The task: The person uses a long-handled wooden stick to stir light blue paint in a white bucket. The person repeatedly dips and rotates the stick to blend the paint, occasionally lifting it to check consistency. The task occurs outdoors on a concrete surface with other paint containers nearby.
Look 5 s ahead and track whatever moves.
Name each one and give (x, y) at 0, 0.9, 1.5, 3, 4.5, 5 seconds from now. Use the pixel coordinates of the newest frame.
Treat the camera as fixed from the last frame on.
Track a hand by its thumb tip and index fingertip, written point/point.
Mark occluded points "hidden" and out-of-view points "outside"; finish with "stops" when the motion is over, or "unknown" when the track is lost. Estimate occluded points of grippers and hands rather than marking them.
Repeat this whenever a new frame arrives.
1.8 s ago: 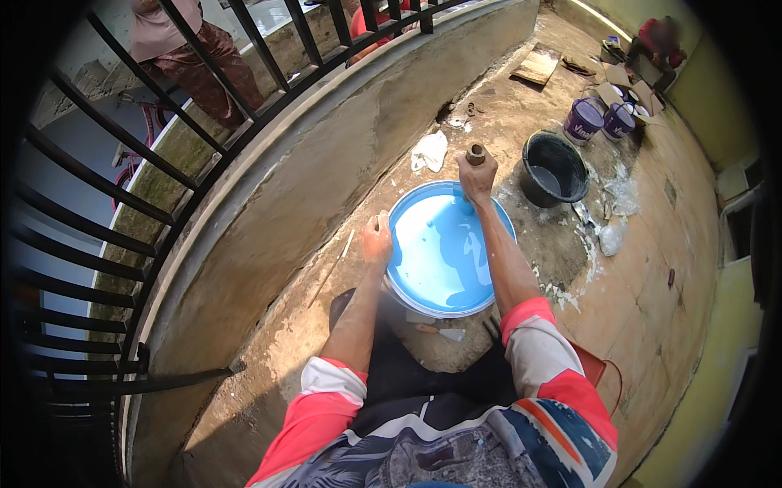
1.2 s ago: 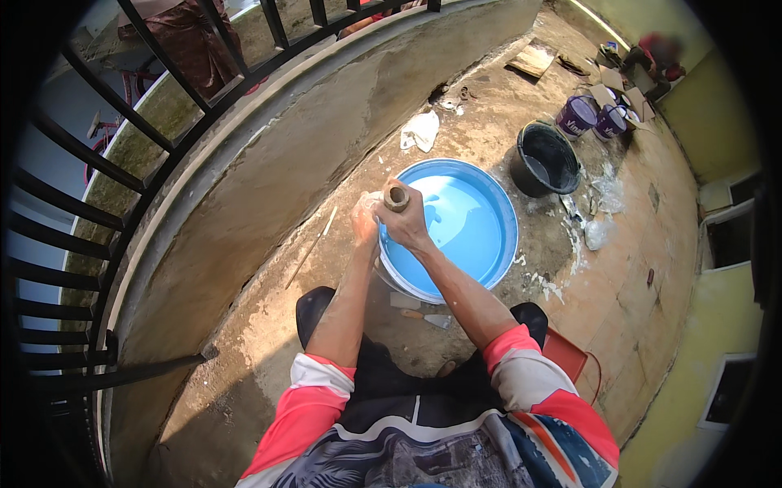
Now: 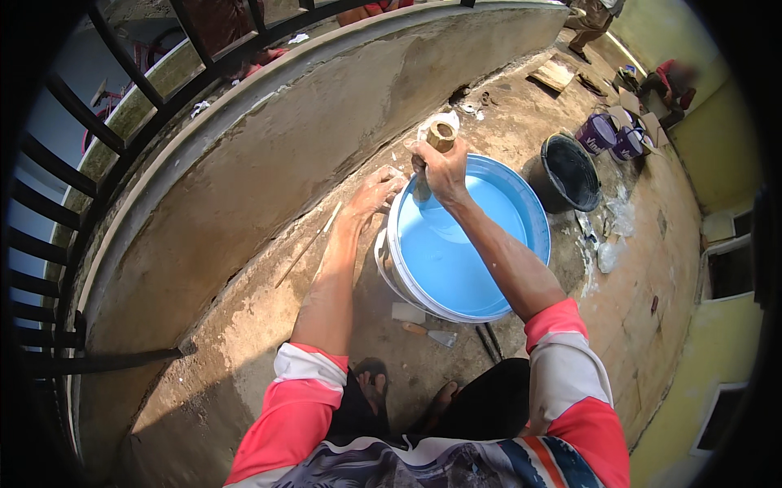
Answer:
bamboo stirring stick: (430, 161) (519, 189) (480, 246) (460, 218) (471, 233) (467, 233)
left hand: (405, 179)/(408, 180) (405, 172)/(407, 173) (529, 209)/(528, 195) (505, 166)/(492, 184) (538, 157)/(522, 177) (535, 156)/(520, 175)
right hand: (415, 144)/(424, 148) (508, 160)/(514, 169) (447, 210)/(459, 177) (447, 214)/(457, 204) (462, 203)/(468, 193) (459, 203)/(464, 190)

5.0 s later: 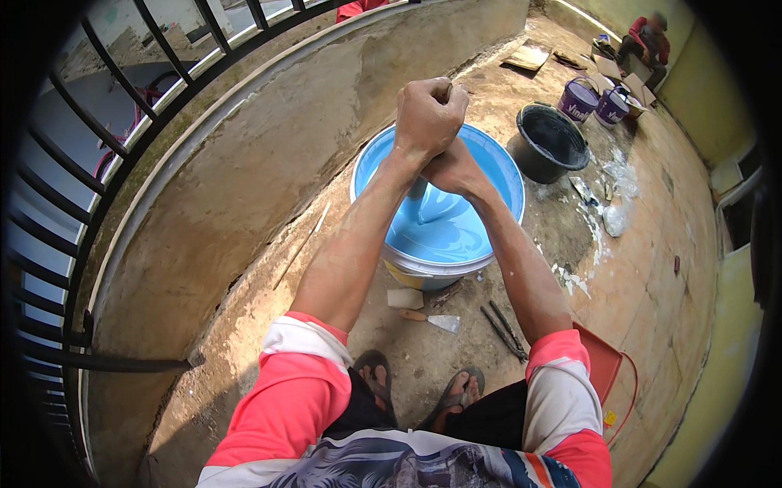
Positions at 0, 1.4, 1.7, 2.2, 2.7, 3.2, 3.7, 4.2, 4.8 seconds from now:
bamboo stirring stick: (420, 185) (437, 170) (443, 182) (433, 188) (428, 187) (421, 185) (423, 181) (436, 175) (441, 185)
left hand: (456, 88)/(449, 111) (462, 100)/(450, 117) (458, 103)/(453, 126) (450, 97)/(446, 121) (457, 99)/(451, 117) (448, 94)/(439, 116) (462, 94)/(450, 116) (465, 99)/(454, 123) (449, 99)/(444, 127)
right hand: (409, 161)/(415, 151) (417, 163)/(424, 158) (427, 168)/(436, 163) (416, 166)/(427, 161) (415, 161)/(420, 158) (409, 165)/(414, 156) (414, 160)/(417, 151) (419, 161)/(426, 154) (420, 166)/(431, 159)

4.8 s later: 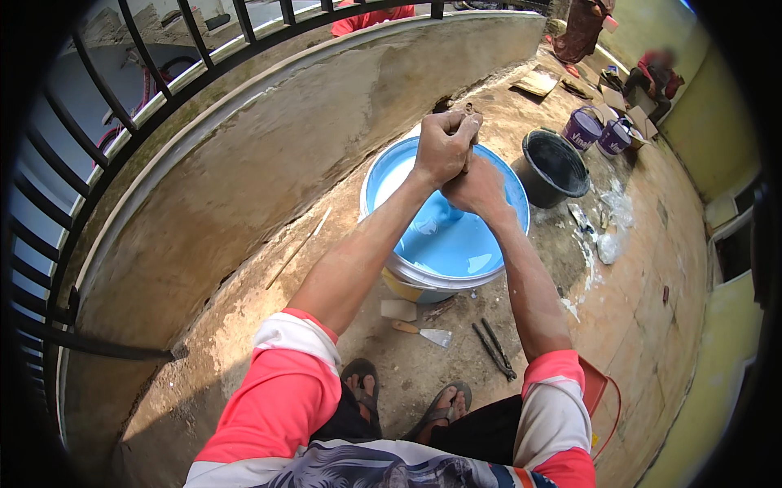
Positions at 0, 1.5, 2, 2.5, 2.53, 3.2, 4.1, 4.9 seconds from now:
bamboo stirring stick: (455, 201) (438, 208) (437, 206) (433, 207) (431, 204) (460, 196) (458, 190) (445, 198)
left hand: (474, 119)/(466, 146) (475, 122)/(468, 142) (485, 128)/(476, 142) (476, 126)/(464, 144) (477, 124)/(464, 142) (493, 132)/(479, 150) (496, 118)/(481, 136) (504, 108)/(488, 130)
right hand: (436, 180)/(446, 175) (429, 183)/(436, 178) (436, 185)/(437, 171) (427, 182)/(433, 178) (426, 179)/(432, 175) (444, 177)/(453, 170) (439, 169)/(443, 161) (439, 166)/(443, 158)

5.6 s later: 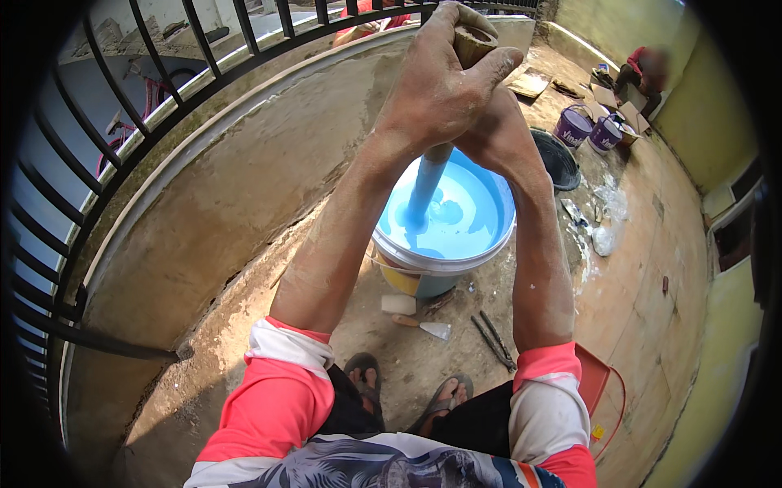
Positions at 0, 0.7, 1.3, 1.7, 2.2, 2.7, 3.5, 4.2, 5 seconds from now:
bamboo stirring stick: (436, 156) (336, 112) (336, 108) (340, 102) (340, 100) (337, 100) (333, 97) stops
left hand: (513, 59)/(487, 37) (167, 36)/(173, 41) (163, 42)/(172, 48) (159, 43)/(169, 45) (153, 46)/(165, 47) (152, 43)/(162, 46) (148, 44)/(160, 42) stops
right hand: (429, 114)/(443, 99) (556, 106)/(557, 106) (562, 109)/(560, 112) stops

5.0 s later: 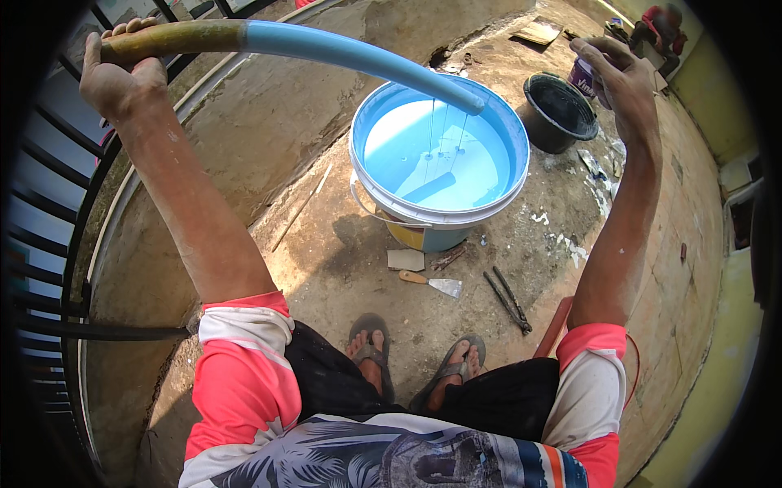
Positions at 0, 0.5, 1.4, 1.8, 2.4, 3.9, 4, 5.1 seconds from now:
bamboo stirring stick: (305, 41) (305, 43) (313, 43) (315, 42) (311, 43) (352, 58) (363, 60) (457, 110)
left hand: (98, 41)/(109, 36) (99, 41)/(111, 35) (111, 21)/(121, 20) (114, 15)/(121, 15) (110, 17)/(117, 15) outside outside (481, 69)/(460, 54)
right hand: (578, 45)/(576, 45) (577, 45)/(576, 46) (577, 47)/(574, 48) (578, 46)/(577, 49) (578, 47)/(576, 49) (535, 50)/(536, 49) (522, 50)/(523, 47) (436, 68)/(427, 57)

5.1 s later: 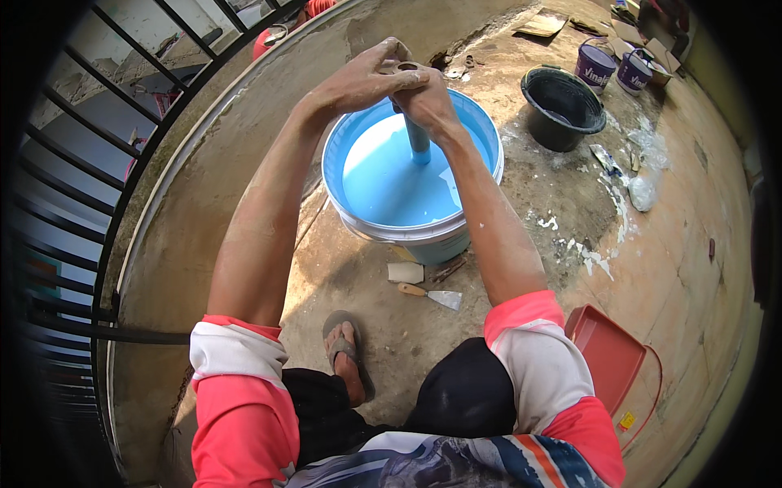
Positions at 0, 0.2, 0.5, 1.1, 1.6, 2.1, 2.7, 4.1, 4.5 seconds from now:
bamboo stirring stick: (414, 122) (423, 120) (416, 143) (409, 100) (447, 143) (353, 130) (414, 139) (432, 122) (353, 123)
left hand: (423, 76)/(410, 64) (385, 54)/(378, 53) (350, 82)/(356, 90) (385, 95)/(394, 97) (381, 98)/(388, 98) (375, 97)/(381, 98) (377, 98)/(382, 100) (371, 100)/(379, 102) (370, 103)/(378, 104)
right hand: (384, 84)/(376, 74) (388, 85)/(396, 94) (387, 114)/(401, 120) (394, 77)/(404, 81) (437, 119)/(452, 124) (343, 113)/(348, 112) (400, 117)/(409, 113) (408, 103)/(416, 106) (333, 109)/(340, 111)

